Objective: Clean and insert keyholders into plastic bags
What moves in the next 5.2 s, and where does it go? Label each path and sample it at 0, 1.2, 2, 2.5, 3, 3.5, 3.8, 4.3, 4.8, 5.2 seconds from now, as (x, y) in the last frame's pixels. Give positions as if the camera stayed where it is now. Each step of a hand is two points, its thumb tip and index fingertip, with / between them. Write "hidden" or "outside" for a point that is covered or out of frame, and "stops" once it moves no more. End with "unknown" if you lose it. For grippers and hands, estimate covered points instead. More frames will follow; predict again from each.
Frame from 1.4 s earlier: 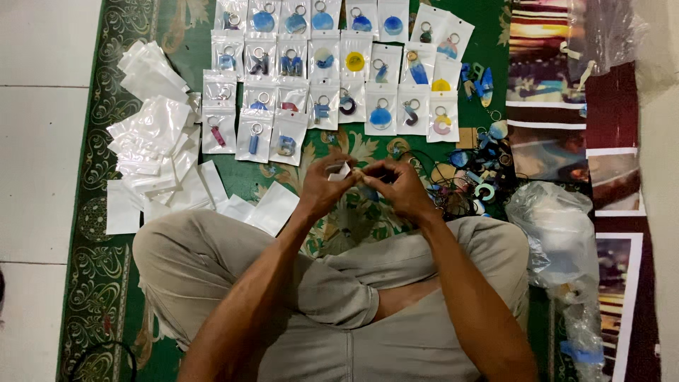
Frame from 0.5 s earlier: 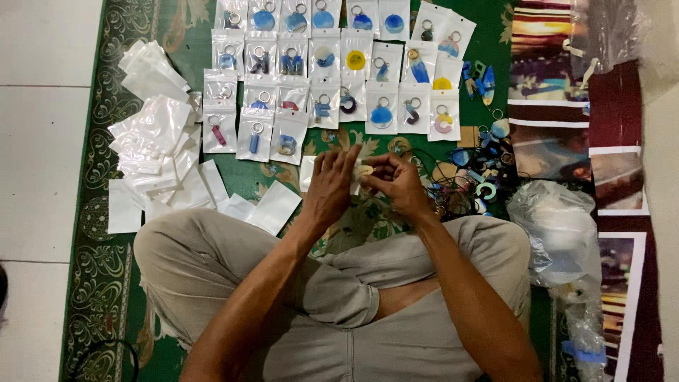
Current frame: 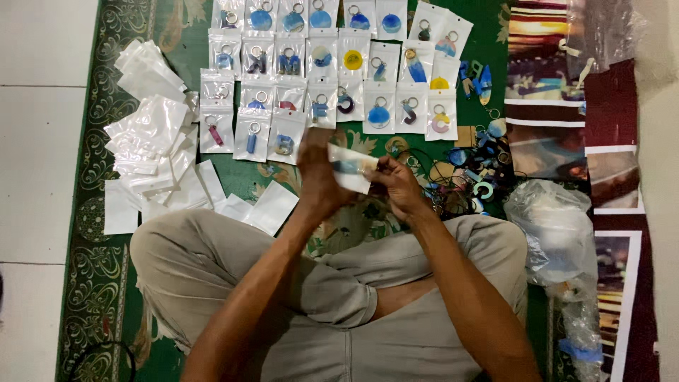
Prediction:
white plastic zip bag: (350, 169) (330, 165) (334, 165) (342, 166) (348, 163) (355, 169) (351, 166) (359, 188) stops
blue and yellow surfboard-shaped keyholder: (353, 167) (331, 161) (337, 164) (340, 167) (348, 163) (357, 163) (353, 162) (359, 189) stops
left hand: (357, 183)/(329, 125) (332, 152)/(331, 130) (324, 148)/(332, 144) (339, 153)/(334, 155) (339, 150)/(337, 155) (361, 165)/(353, 167) (354, 161)/(346, 166) (366, 181)/(365, 178) (364, 178)/(363, 174) (365, 172)/(363, 172)
right hand: (364, 170)/(375, 166) (352, 174)/(353, 177) (357, 170)/(358, 174) (361, 170)/(362, 170) (366, 161)/(366, 158) (371, 158)/(373, 158) (380, 157)/(381, 159) (362, 164)/(362, 171) stops

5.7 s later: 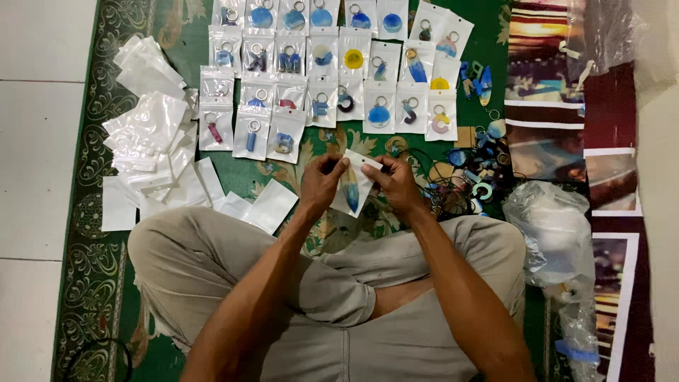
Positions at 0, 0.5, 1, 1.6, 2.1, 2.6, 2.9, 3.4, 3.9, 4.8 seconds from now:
white plastic zip bag: (354, 184) (353, 180) (342, 176) (325, 138) (315, 140) (318, 133) stops
blue and yellow surfboard-shaped keyholder: (351, 189) (353, 185) (341, 181) (324, 141) (314, 144) (315, 136) stops
white plastic zip bag: (271, 205) (271, 205) (271, 205) (286, 199) (298, 187) (311, 171) (328, 163) (369, 166) (375, 165) (327, 167)
left hand: (345, 157)/(348, 161) (349, 159)/(344, 166) (337, 153)/(337, 160) (288, 198)/(272, 175) (279, 189)/(278, 181) (307, 157)/(307, 161) (328, 161)/(333, 158) (335, 150)/(345, 150) (367, 157)/(356, 163) (345, 161)/(341, 150)
right hand: (360, 166)/(364, 171) (366, 160)/(370, 172) (341, 160)/(353, 171) (335, 122)/(348, 135) (321, 125)/(333, 126) (343, 161)/(341, 165) (397, 153)/(366, 160) (395, 164)/(399, 157) (390, 176)/(400, 188) (349, 185)/(352, 185)

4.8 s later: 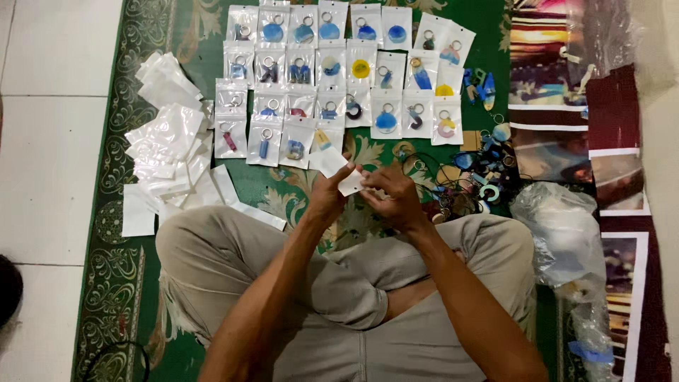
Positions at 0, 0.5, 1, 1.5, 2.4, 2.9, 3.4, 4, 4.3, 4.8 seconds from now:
white plastic zip bag: (337, 170) (329, 167) (334, 163) (339, 179) (336, 187) (335, 184) (334, 173) (342, 164) (326, 164) (342, 161)
red letter E keyholder: hidden (417, 210) (417, 210) (417, 210) (419, 207) (404, 188) (380, 180) (373, 188) (369, 189) (374, 178)
left hand: (354, 164)/(350, 154) (347, 160)/(340, 149) (359, 168)/(347, 144) (370, 179)/(365, 155) (335, 163)/(332, 157) (328, 161)/(334, 154) (326, 160)/(339, 151) (362, 163)/(366, 151) (339, 160)/(345, 155) (374, 178)/(360, 175)
right hand: (359, 187)/(362, 187) (353, 192)/(350, 183) (357, 183)/(348, 162) (327, 207)/(335, 194) (404, 202)/(412, 188) (395, 203)/(391, 179) (379, 179)/(379, 168) (365, 180)/(367, 185) (364, 185)/(359, 181) (382, 167)/(377, 169)

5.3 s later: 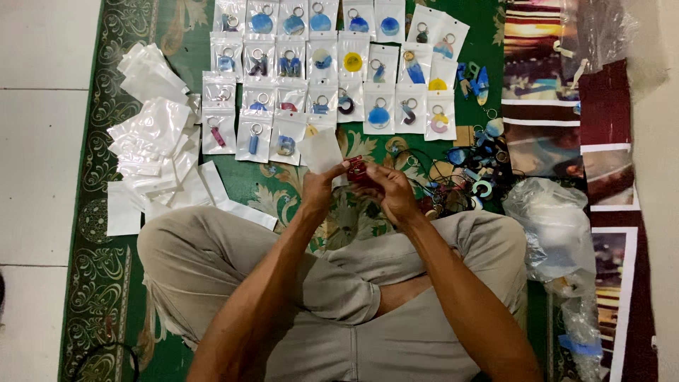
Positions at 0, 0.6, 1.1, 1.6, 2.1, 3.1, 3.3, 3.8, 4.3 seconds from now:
white plastic zip bag: (321, 155) (328, 156) (330, 156) (337, 158) (338, 160) (333, 158) (311, 158) (310, 162) (323, 159)
red letter E keyholder: (360, 174) (363, 173) (365, 178) (368, 180) (369, 179) (366, 176) (368, 175) (343, 189) (347, 184)
left hand: (351, 165)/(339, 159) (359, 164)/(346, 164) (355, 162)/(347, 163) (362, 166)/(351, 172) (371, 170)/(354, 171) (358, 163)/(345, 163) (333, 156)/(336, 162) (323, 144)/(331, 148) (338, 149)/(349, 153)
right hand: (367, 169)/(357, 167) (355, 180)/(361, 168) (371, 167)/(364, 171) (362, 171)/(364, 173) (377, 164)/(368, 177) (365, 172)/(365, 161) (366, 169)/(371, 164) (345, 186)/(350, 181) (349, 181)/(352, 184)

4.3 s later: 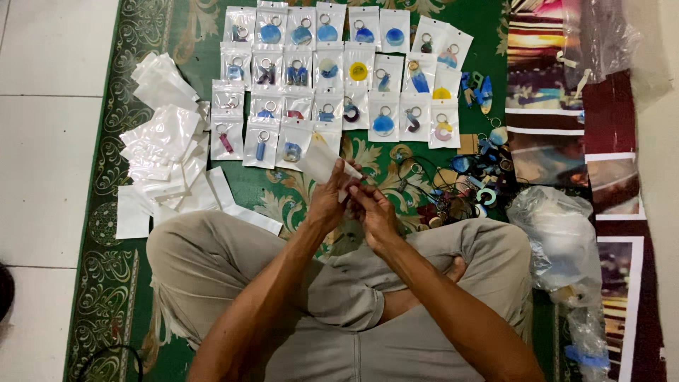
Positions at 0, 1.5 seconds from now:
white plastic zip bag: (328, 167) (353, 164)
red letter E keyholder: (351, 191) (351, 164)
left hand: (343, 157)/(354, 161) (336, 159)/(340, 160)
right hand: (353, 188)/(356, 192) (372, 175)/(366, 169)

